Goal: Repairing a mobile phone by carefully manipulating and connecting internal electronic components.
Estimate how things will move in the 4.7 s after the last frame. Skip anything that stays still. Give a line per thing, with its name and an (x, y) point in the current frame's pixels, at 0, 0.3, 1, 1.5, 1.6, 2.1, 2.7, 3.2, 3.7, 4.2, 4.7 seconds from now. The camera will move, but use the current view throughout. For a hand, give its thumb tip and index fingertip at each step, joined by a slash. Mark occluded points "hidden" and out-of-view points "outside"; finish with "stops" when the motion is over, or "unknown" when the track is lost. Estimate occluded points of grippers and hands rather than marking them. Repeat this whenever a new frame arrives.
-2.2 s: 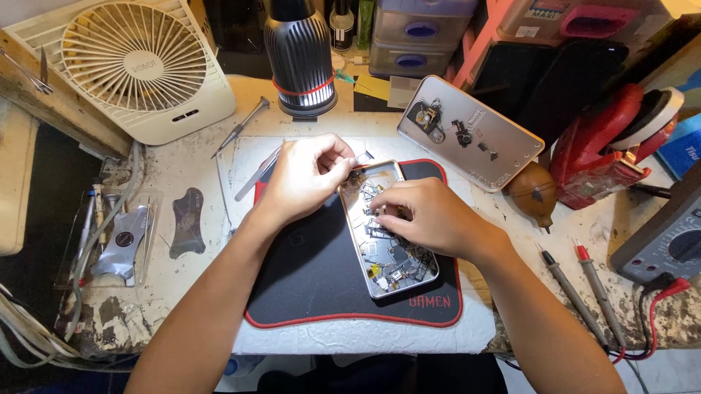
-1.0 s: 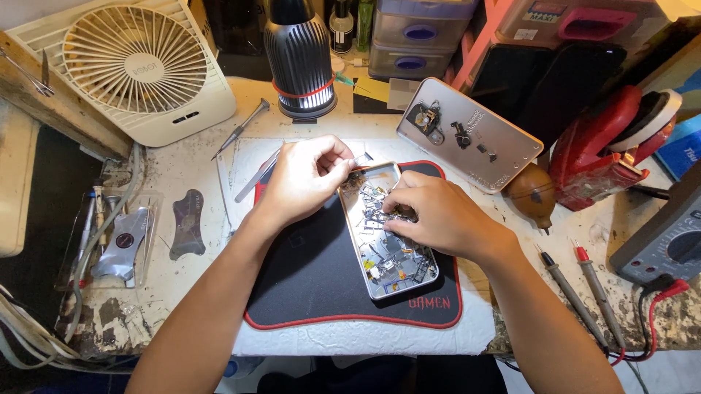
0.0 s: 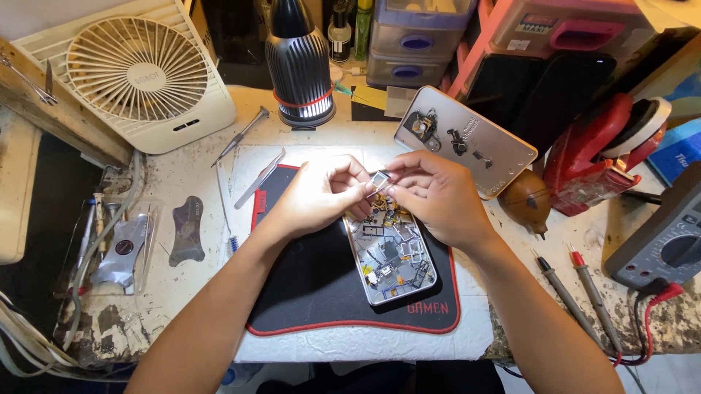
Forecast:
silver SIM card tray: (370, 186) (370, 179) (368, 166) (374, 176) (374, 176) (369, 169) (370, 172) (369, 169) (368, 166) stops
dark SIM card tray: (379, 181) (378, 174) (376, 168) (385, 181) (385, 181) (382, 177) (377, 179) (372, 177) (373, 174) (389, 162) (385, 166)
left hand: (370, 190)/(373, 193) (371, 182)/(372, 188) (365, 171)/(368, 176) (378, 196)/(377, 193) (378, 195)/(374, 191) (376, 188)/(374, 186) (377, 193)/(375, 187) (373, 189)/(371, 185) (375, 185)/(371, 186) (373, 182)/(367, 179) (369, 180)/(374, 185)
right hand: (393, 191)/(389, 167) (392, 182)/(392, 164) (399, 188)/(381, 170) (390, 190)/(386, 146) (390, 191)/(387, 148) (388, 190)/(389, 147) (375, 193)/(381, 166) (374, 192)/(385, 179) (372, 190)/(382, 185) (393, 171)/(389, 169) (391, 175)/(391, 171)

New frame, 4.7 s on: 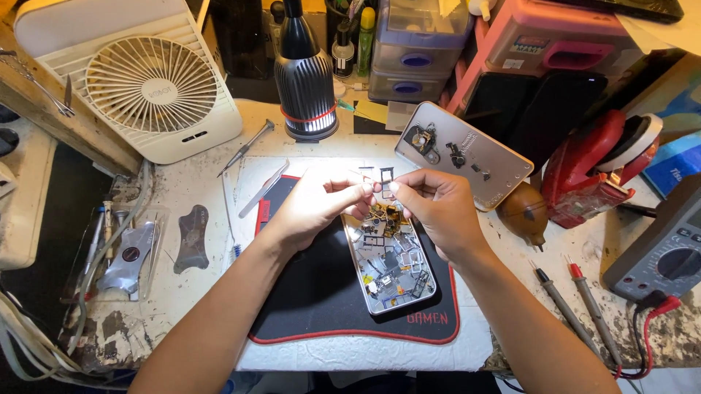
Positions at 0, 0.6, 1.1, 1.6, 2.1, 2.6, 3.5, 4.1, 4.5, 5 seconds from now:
dark SIM card tray: (387, 178) (379, 181) (376, 176) (376, 176) (376, 182) (374, 189) (365, 182) stops
left hand: (371, 192)/(376, 197) (376, 192)/(378, 198) (371, 187)/(373, 195) (371, 185)/(375, 185) (376, 191)/(382, 187) (375, 197)/(381, 188) (351, 185)/(358, 181) stops
right hand: (393, 187)/(393, 183) (394, 188)/(389, 191) (387, 189)/(380, 199) (382, 193)/(379, 188) (380, 197)/(381, 194) (382, 196)/(381, 192) (417, 238)/(395, 235) (420, 229)/(390, 229) (410, 256)/(413, 253) (415, 263)/(416, 263)

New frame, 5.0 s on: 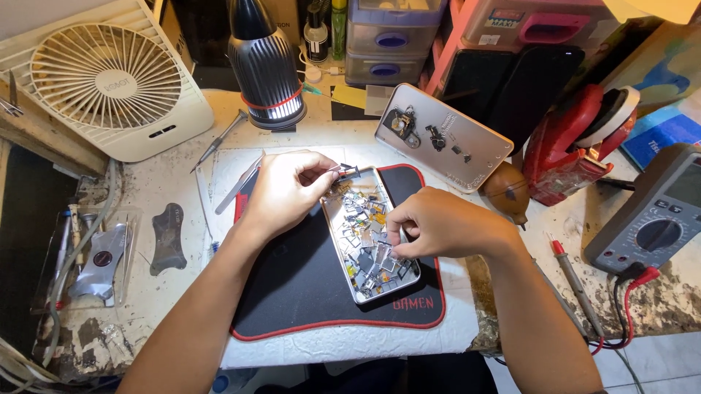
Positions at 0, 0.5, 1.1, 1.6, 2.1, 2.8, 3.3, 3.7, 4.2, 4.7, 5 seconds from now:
dark SIM card tray: (347, 170) (347, 168) (344, 166) (346, 164) (345, 166) (347, 165) (346, 165) (346, 165) (345, 164) (310, 143) (310, 144)
left hand: (331, 174)/(338, 171) (331, 174)/(337, 171) (330, 172)/(335, 171) (329, 173)/(335, 172) (330, 174)/(334, 171) (330, 174)/(334, 173) (330, 170)/(334, 169) (330, 170)/(334, 169) (329, 170)/(334, 170) (296, 152)/(301, 149) (295, 151)/(302, 148)
right hand: (398, 249)/(399, 249) (377, 224)/(364, 217) (385, 200)/(383, 214) (383, 233)/(383, 247) (386, 223)/(373, 223) (385, 185)/(378, 184) (373, 179)/(368, 171) (370, 178)/(365, 172) (371, 177)/(367, 165) (375, 174)/(366, 166) (376, 174)/(367, 167)

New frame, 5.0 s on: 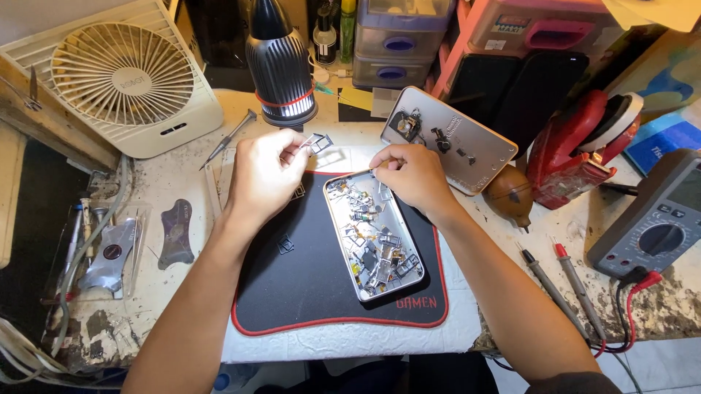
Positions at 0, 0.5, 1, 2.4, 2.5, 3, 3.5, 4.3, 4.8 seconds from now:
dark SIM card tray: (319, 142) (323, 146) (328, 149) (332, 153) (334, 154) (334, 154) (335, 157) (350, 177) (348, 178)
left hand: (303, 149)/(310, 147) (307, 151)/(313, 149) (308, 151)/(318, 156) (315, 156)/(320, 156) (316, 158)/(320, 155) (316, 159)/(321, 156) (317, 161)/(320, 158) (332, 179)/(333, 176) (331, 177)/(332, 175)
right hand: (382, 174)/(373, 167) (383, 176)/(374, 166) (383, 188)/(374, 166) (378, 181)/(377, 184) (379, 179)/(377, 181) (381, 175)/(380, 180) (380, 174)/(379, 182) (389, 174)/(392, 174) (388, 193)/(385, 193)

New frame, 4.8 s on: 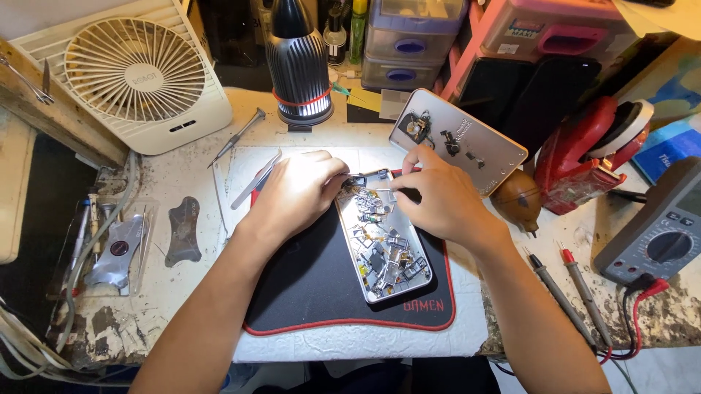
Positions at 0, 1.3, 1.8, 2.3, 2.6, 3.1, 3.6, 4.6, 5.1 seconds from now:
left hand: (341, 178)/(342, 177) (343, 177)/(343, 178) (342, 178)/(339, 178) (340, 172)/(344, 173) (339, 168)/(340, 175) (338, 193)/(338, 189) (335, 175)/(345, 158) (283, 148)/(292, 100) (291, 136)/(295, 99)
right hand: (397, 196)/(393, 195) (392, 238)/(386, 231) (406, 216)/(399, 212) (408, 194)/(399, 190) (410, 201)/(403, 201) (407, 201)/(404, 202) (397, 175)/(388, 170) (386, 222)/(368, 232) (388, 224)/(377, 239)

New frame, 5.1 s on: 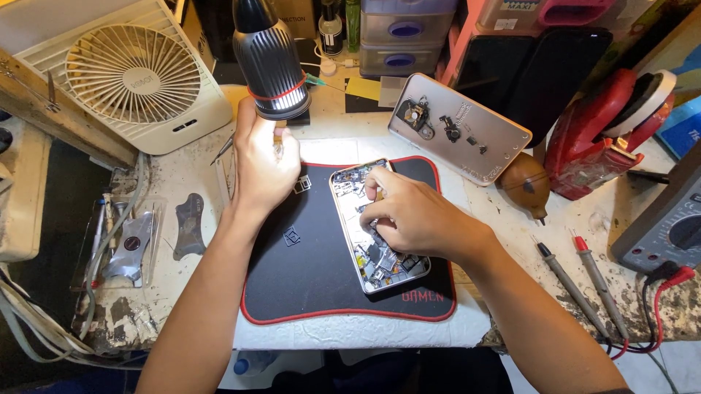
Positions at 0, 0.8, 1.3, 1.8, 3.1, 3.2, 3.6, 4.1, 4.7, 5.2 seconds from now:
metal tin lid with parts stuck on it: (460, 128) (460, 128) (460, 128) (460, 128) (460, 128) (460, 128) (460, 128) (460, 128) (456, 132) (427, 140)
left hand: (282, 130)/(283, 92) (246, 131)/(256, 126) (264, 148)/(277, 129) (260, 149)/(270, 135) (252, 152)/(252, 133) (255, 153)/(254, 133) (255, 153)/(259, 134) (260, 138)/(270, 126) (250, 143)/(260, 135) (263, 145)/(268, 134)
right hand: (382, 215)/(371, 230) (417, 169)/(385, 157) (422, 149)/(414, 147) (522, 98)/(599, 54) (545, 98)/(602, 52) (540, 103)/(592, 63) (549, 95)/(587, 64) (423, 142)/(418, 156) (436, 138)/(428, 127) (433, 155)/(437, 140)

